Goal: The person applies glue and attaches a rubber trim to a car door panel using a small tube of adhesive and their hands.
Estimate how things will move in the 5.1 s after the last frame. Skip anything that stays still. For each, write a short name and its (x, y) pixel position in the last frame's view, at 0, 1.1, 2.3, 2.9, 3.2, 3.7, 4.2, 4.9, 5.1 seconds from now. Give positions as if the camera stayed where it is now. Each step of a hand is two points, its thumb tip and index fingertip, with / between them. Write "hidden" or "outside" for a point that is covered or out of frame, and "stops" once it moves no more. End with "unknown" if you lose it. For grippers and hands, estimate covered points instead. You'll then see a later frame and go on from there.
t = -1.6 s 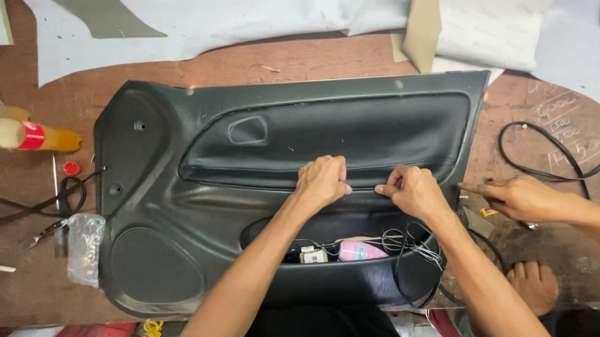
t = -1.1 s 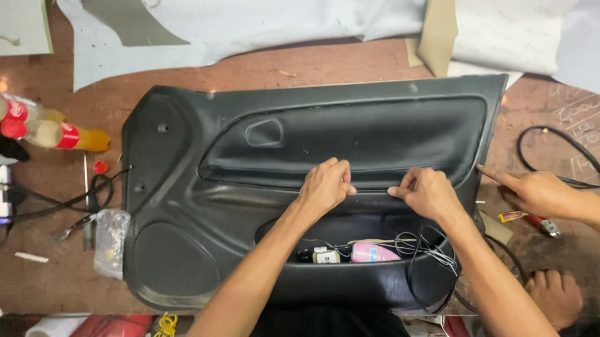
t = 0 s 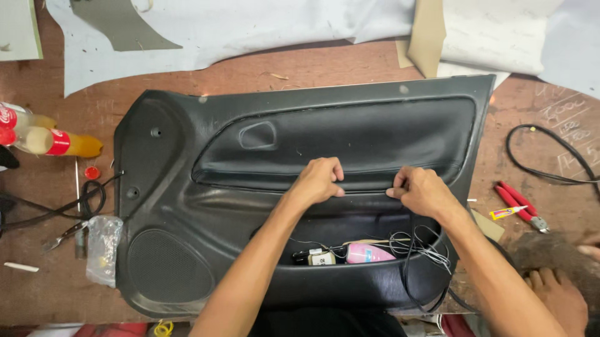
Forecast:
black rubber trim strip: (367, 192) (380, 185) (357, 192) (320, 195) (315, 194) (344, 191) (355, 190) (384, 194) (384, 194)
left hand: (345, 195)/(339, 176) (379, 184)/(362, 170) (305, 195)/(295, 179) (302, 199)/(286, 183) (300, 197)/(284, 182) (239, 190)/(232, 174) (273, 185)/(283, 171) (350, 240)/(359, 215) (348, 241)/(354, 218)
right hand: (388, 193)/(401, 190) (389, 188)/(401, 187) (383, 191)/(402, 190) (326, 202)/(348, 195) (322, 198)/(345, 196) (371, 191)/(393, 191) (379, 188)/(380, 184) (392, 236)/(394, 231) (407, 233)/(403, 225)

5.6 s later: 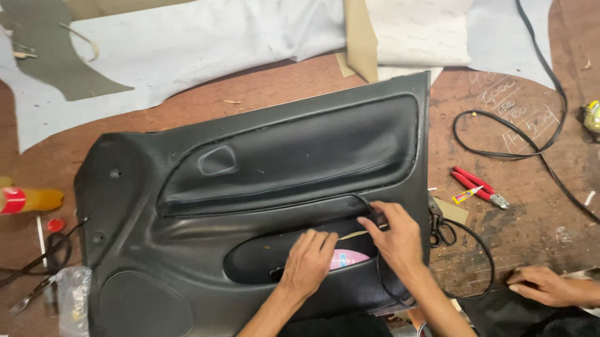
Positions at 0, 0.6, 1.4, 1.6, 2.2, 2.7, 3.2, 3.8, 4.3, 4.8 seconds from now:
black rubber trim strip: (349, 195) (350, 206) (351, 205) (354, 207) (360, 201) (363, 197) (361, 200) stops
left hand: (330, 249)/(334, 234) (341, 208)/(341, 201) (344, 205)/(341, 201) (348, 203)/(337, 203) (354, 198)/(343, 190) (354, 199)/(340, 188) (354, 201)/(339, 193) (353, 202)/(340, 194) (351, 203)/(346, 197) (351, 203)/(346, 198)
right hand: (363, 220)/(374, 205) (362, 208)/(364, 198) (361, 199)/(370, 198) (360, 200)/(373, 200) (363, 200)/(379, 199) (376, 191)/(379, 186) (366, 205)/(374, 196) (382, 212)/(385, 199) (454, 205)/(479, 210) (454, 205)/(466, 209)

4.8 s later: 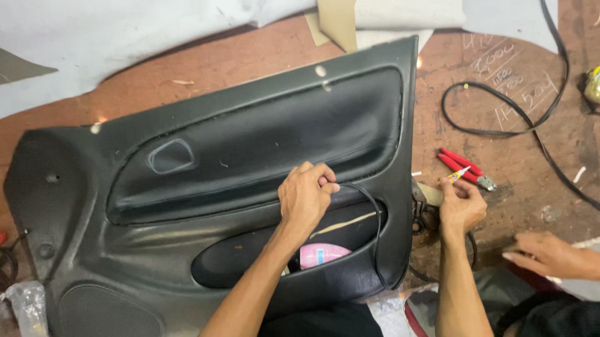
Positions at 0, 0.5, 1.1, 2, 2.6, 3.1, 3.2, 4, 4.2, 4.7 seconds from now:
small yellow glue tube: (457, 175) (418, 180) (378, 177) (378, 176) (390, 172) (407, 169) (422, 166) (450, 170) stops
right hand: (444, 179)/(456, 182) (421, 187)/(420, 175) (381, 178)/(377, 174) (380, 177)/(382, 173) (393, 173)/(390, 171) (413, 172)/(410, 166) (422, 175)/(421, 169) (376, 206)/(390, 189) (361, 195)/(368, 180) (374, 183)/(375, 177)

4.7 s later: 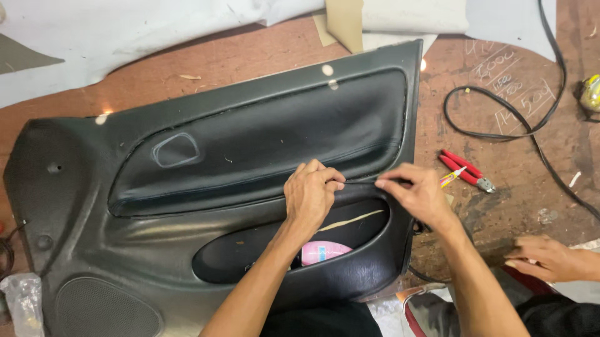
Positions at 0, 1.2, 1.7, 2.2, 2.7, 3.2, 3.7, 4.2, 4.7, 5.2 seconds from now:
black rubber trim strip: (358, 182) (357, 178) (367, 174) (371, 170) (368, 171) (360, 164) (356, 161) (355, 150) (359, 150) (366, 164)
left hand: (341, 182)/(340, 180) (344, 183)/(338, 176) (360, 172)/(347, 163) (369, 164)/(358, 154) (362, 173)/(351, 161) (336, 172)/(319, 158) (305, 181)/(290, 166) (325, 161)/(294, 148) (352, 177)/(349, 147) (365, 194)/(359, 167)
right hand: (379, 184)/(381, 178) (375, 172)/(389, 172) (377, 172)/(391, 171) (377, 170)/(391, 165) (379, 167)/(391, 166) (375, 157)/(387, 156) (375, 154)/(388, 153) (373, 138)/(386, 139) (370, 146)/(383, 141) (379, 160)/(390, 156)

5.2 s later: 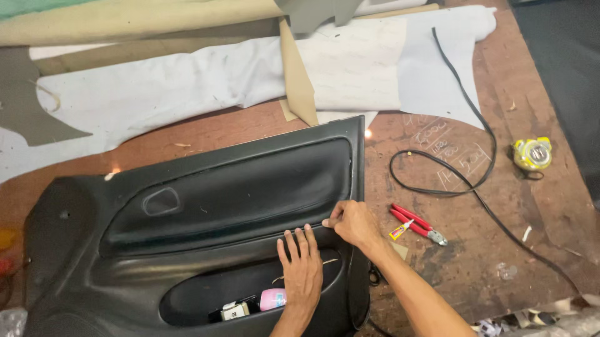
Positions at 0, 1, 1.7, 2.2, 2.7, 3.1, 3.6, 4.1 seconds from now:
black rubber trim strip: (315, 226) (306, 224) (300, 220) (298, 224) (294, 223) (299, 227) (298, 228) (297, 222)
left hand: (318, 255)/(307, 227) (312, 254)/(300, 227) (297, 253)/(291, 224) (299, 254)/(290, 224) (275, 257)/(254, 233) (276, 258)/(257, 235) (260, 257)/(236, 238) (271, 253)/(248, 230)
right hand: (326, 222)/(337, 219) (317, 221)/(328, 218) (311, 220)/(326, 209) (311, 219)/(319, 209) (309, 221)/(321, 208) (310, 222)/(321, 210) stops

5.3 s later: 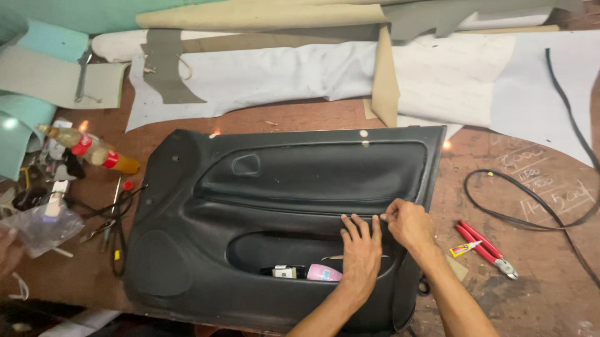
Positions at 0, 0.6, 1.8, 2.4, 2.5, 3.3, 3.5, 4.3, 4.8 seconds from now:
black rubber trim strip: (370, 217) (381, 216) (389, 214) stops
small yellow glue tube: (464, 248) (464, 248) (475, 244) (460, 228) (448, 223) (425, 217) (425, 215) (425, 210) (428, 204)
right hand: (385, 215)/(392, 216) (394, 216)/(398, 214) (466, 237)/(490, 240) (460, 233)/(460, 223) (448, 228)/(448, 216) (424, 217)/(418, 213) (421, 215)/(418, 217) (419, 211)/(418, 212) (424, 205)/(426, 206)

